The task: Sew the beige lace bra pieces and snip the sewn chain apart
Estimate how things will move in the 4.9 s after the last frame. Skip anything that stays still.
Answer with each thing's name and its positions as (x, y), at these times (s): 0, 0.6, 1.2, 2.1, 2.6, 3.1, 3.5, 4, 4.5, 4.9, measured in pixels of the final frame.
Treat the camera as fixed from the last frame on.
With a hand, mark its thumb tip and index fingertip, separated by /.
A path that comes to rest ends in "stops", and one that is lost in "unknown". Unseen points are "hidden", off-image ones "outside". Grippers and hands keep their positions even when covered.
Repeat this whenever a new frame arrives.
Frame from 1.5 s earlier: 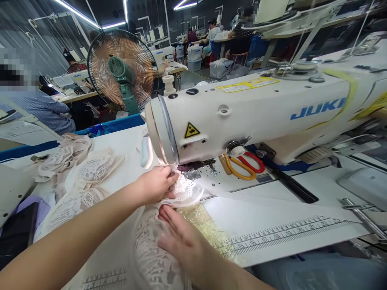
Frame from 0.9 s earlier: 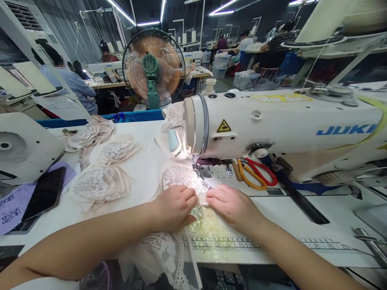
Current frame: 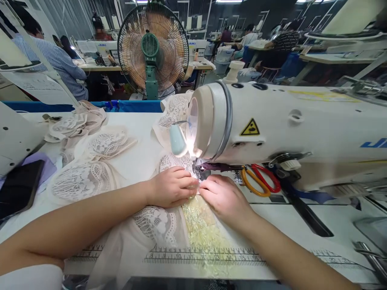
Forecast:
beige lace bra piece: (167, 201) (165, 196) (165, 188) (169, 194) (176, 194) (177, 192) (179, 192) (177, 184) (179, 186) (176, 180)
left hand: (191, 201)/(198, 195) (187, 187)/(195, 187) (184, 170)/(190, 171) (178, 169)/(176, 175) (177, 194)/(186, 186) (176, 191)/(188, 179) (178, 188)/(189, 178) (177, 176)/(187, 172) (178, 179)/(176, 177) (175, 199)/(171, 168)
right hand: (205, 190)/(205, 199) (212, 193)/(200, 187) (214, 193)/(201, 189) (185, 228)/(180, 223) (204, 206)/(195, 207) (207, 198)/(197, 198) (209, 199)/(202, 202) (210, 199)/(204, 203) (216, 217)/(198, 200) (214, 210)/(197, 187)

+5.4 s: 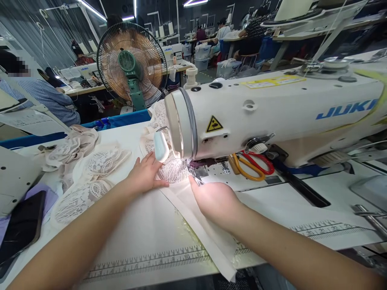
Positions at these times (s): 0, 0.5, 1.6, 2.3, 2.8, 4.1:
beige lace bra piece: (173, 173) (171, 173) (174, 171) (173, 162) (170, 162) (158, 146)
left hand: (168, 183)/(164, 160) (191, 214)/(185, 194) (195, 217)/(184, 185) (186, 201)/(181, 174) (211, 237)/(208, 220) (188, 195)/(191, 189)
right hand: (213, 207)/(192, 175) (209, 206)/(192, 176) (220, 209)/(201, 204) (229, 211)/(203, 203) (240, 224)/(216, 222) (218, 209)/(195, 181)

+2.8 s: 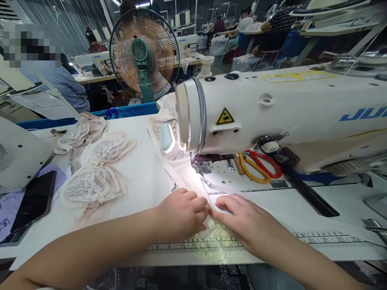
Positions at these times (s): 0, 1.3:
beige lace bra piece: (174, 155) (164, 139)
left hand: (207, 230)/(206, 214) (189, 189)/(192, 183)
right hand: (238, 222)/(214, 218) (218, 205)/(198, 176)

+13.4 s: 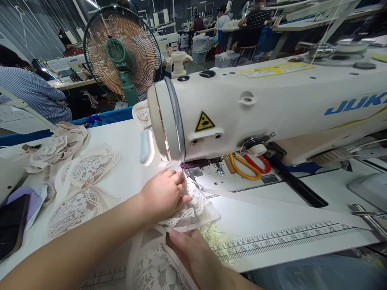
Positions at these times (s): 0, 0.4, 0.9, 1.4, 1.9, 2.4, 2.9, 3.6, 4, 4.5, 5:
beige lace bra piece: (169, 230) (168, 231) (167, 230) (166, 225) (165, 221) (170, 231) (168, 228) (169, 227) (164, 213) (162, 204) (161, 196)
left hand: (190, 198)/(185, 187) (188, 200)/(180, 190) (185, 197)/(184, 180) (182, 193)/(182, 176) (182, 189)/(181, 172) (170, 222)/(176, 204) (157, 202)/(161, 208) (188, 212)/(194, 205) (184, 195)/(190, 193) (181, 185)/(187, 184) (178, 178)/(184, 178)
right hand: (172, 225)/(157, 216) (172, 223)/(155, 222) (169, 227)/(155, 211) (170, 230)/(152, 208) (170, 232)/(153, 205) (207, 249)/(189, 220) (203, 209)/(203, 213) (208, 218)/(194, 208) (200, 210)/(189, 200) (194, 205)/(188, 195) (199, 207)/(189, 195)

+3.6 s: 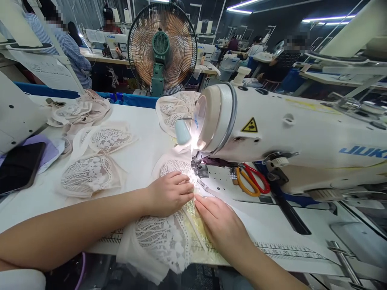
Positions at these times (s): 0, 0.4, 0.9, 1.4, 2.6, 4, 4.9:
beige lace bra piece: (168, 209) (166, 197) (166, 189) (166, 183) (172, 180) (177, 180) (176, 172)
left hand: (190, 202)/(195, 198) (189, 186)/(194, 187) (188, 178)/(192, 180) (186, 171)/(190, 174) (185, 170)/(182, 168) (184, 166)/(182, 168) (175, 189)/(177, 160)
right hand: (205, 213)/(194, 200) (200, 204)/(191, 193) (196, 198)/(191, 189) (200, 201)/(192, 189) (187, 210)/(180, 206) (200, 192)/(194, 193) (204, 201)/(193, 185)

